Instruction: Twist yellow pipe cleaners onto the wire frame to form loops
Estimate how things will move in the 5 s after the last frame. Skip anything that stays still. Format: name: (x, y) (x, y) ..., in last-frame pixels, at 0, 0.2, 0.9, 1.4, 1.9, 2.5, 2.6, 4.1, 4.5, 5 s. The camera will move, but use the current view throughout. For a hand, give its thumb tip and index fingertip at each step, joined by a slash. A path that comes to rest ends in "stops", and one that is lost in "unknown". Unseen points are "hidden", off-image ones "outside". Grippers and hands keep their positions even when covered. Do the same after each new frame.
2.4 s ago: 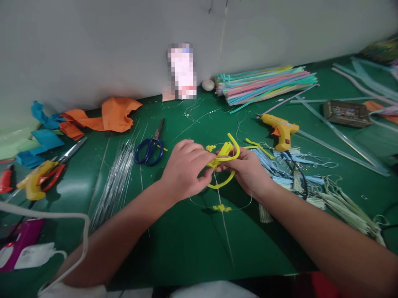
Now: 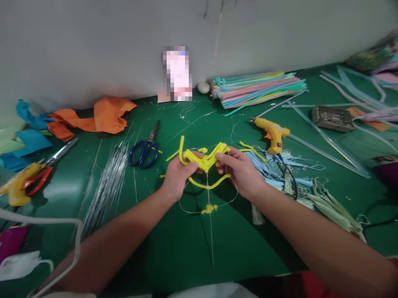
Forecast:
wire frame with yellow pipe cleaners: (208, 173) (210, 177) (207, 175) (212, 180) (213, 180) (211, 182) (210, 182) (204, 184) (204, 185) (207, 182)
left hand: (200, 162)/(201, 159) (206, 167)/(205, 162) (204, 163)/(201, 159) (189, 152)/(188, 149) (201, 164)/(204, 165) (199, 165)/(203, 159) (199, 165)/(204, 157) (199, 165)/(205, 163) (172, 142)/(171, 142) (186, 151)/(198, 154)
right hand: (215, 154)/(218, 157) (220, 147)/(214, 152) (221, 152)/(217, 156) (222, 155)/(218, 159) (224, 154)/(221, 158) (220, 156)/(216, 162) (220, 156)/(217, 162) (215, 160)/(212, 166) (216, 159)/(212, 166) (220, 156)/(216, 161)

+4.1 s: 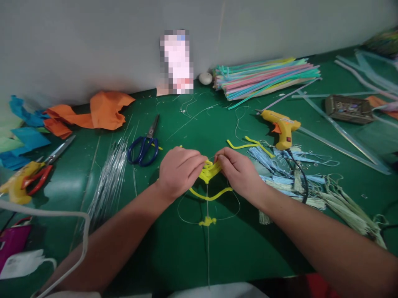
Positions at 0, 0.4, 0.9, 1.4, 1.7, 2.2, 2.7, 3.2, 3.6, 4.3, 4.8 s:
left hand: (201, 162)/(208, 160) (172, 138)/(170, 139) (186, 148)/(200, 151) (211, 158)/(206, 155) (212, 159)/(205, 160) (214, 164)/(207, 165) (210, 161)/(202, 158) (208, 159)/(200, 160) (209, 164)/(202, 163) (200, 155)/(202, 155) (196, 149)/(196, 148)
right hand: (218, 157)/(215, 164) (220, 156)/(216, 164) (224, 152)/(220, 158) (225, 153)/(220, 158) (223, 154)/(218, 159) (224, 153)/(220, 158) (204, 170)/(206, 171) (205, 168)/(206, 171) (203, 165)/(206, 170) (207, 165)/(213, 166) (207, 163)/(214, 165)

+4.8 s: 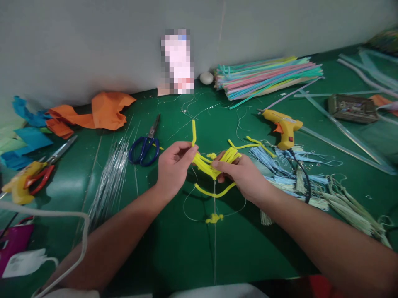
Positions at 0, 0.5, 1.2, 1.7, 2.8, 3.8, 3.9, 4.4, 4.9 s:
wire frame with yellow pipe cleaners: (215, 180) (215, 181) (215, 180) (215, 178) (216, 178) (211, 174) (210, 173) (209, 172) (210, 175)
left hand: (197, 148)/(198, 148) (195, 150)/(193, 141) (194, 146)/(197, 149) (201, 148)/(205, 155) (206, 154)/(201, 155) (201, 149)/(195, 148) (200, 148)/(193, 147) (196, 147)/(194, 151) (197, 149)/(199, 152)
right hand: (209, 163)/(215, 165) (208, 164)/(214, 166) (211, 164)/(216, 164) (213, 160)/(218, 160) (213, 161)/(217, 161) (214, 160)/(216, 153) (217, 160)/(216, 156) (208, 179)/(206, 151) (206, 183)/(206, 153)

